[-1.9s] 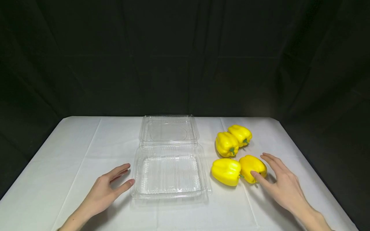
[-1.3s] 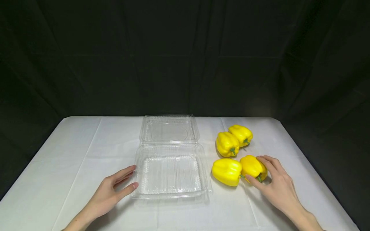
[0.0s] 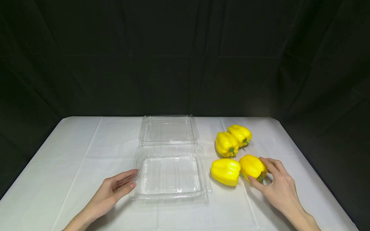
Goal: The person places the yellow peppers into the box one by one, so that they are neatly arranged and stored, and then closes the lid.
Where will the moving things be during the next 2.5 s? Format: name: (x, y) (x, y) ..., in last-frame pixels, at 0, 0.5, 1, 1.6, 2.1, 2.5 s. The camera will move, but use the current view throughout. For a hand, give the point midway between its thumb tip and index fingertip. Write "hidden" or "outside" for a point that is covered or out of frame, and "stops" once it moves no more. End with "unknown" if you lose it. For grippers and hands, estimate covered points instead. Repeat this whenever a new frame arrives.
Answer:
yellow bell pepper: (253, 168) (254, 167) (256, 162) (255, 157) (243, 154) (232, 152)
right hand: (257, 166) (261, 164) (264, 160) (264, 154) (253, 151) (242, 149)

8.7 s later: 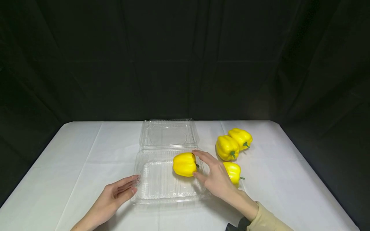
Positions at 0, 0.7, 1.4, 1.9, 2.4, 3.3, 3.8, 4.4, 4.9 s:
right hand: (199, 160) (201, 161) (205, 161) (211, 163) (218, 164) (227, 167) (231, 168) (235, 169) (236, 169)

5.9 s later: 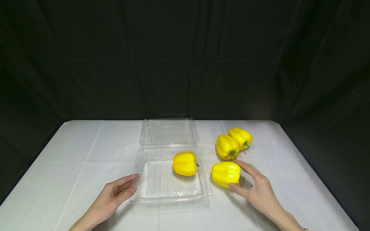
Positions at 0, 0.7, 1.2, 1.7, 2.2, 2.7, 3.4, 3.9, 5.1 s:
yellow bell pepper: (226, 175) (226, 174) (226, 174) (227, 174) (226, 174) (227, 173) (226, 170) (225, 168) (218, 166)
right hand: (235, 170) (236, 171) (236, 171) (236, 171) (237, 171) (238, 169) (238, 167) (237, 165) (230, 163)

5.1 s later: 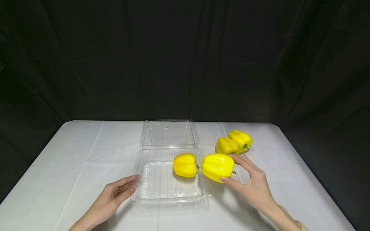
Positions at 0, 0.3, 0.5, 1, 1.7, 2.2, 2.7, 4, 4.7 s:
yellow bell pepper: (218, 167) (215, 167) (213, 167) (205, 166) (196, 165) (190, 165) (185, 166) (170, 167) (162, 169)
right hand: (230, 164) (228, 163) (225, 163) (218, 162) (209, 162) (203, 162) (199, 162) (184, 163) (177, 165)

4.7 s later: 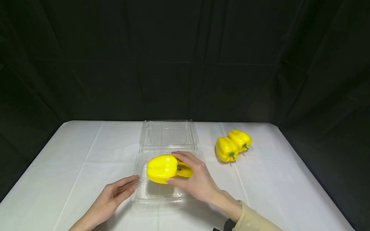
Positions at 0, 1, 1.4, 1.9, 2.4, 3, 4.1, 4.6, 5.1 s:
yellow bell pepper: (162, 169) (156, 170) (154, 169) (154, 169) (155, 171) (156, 168) stops
right hand: (177, 165) (171, 166) (168, 164) (167, 165) (167, 166) (169, 163) (172, 162) stops

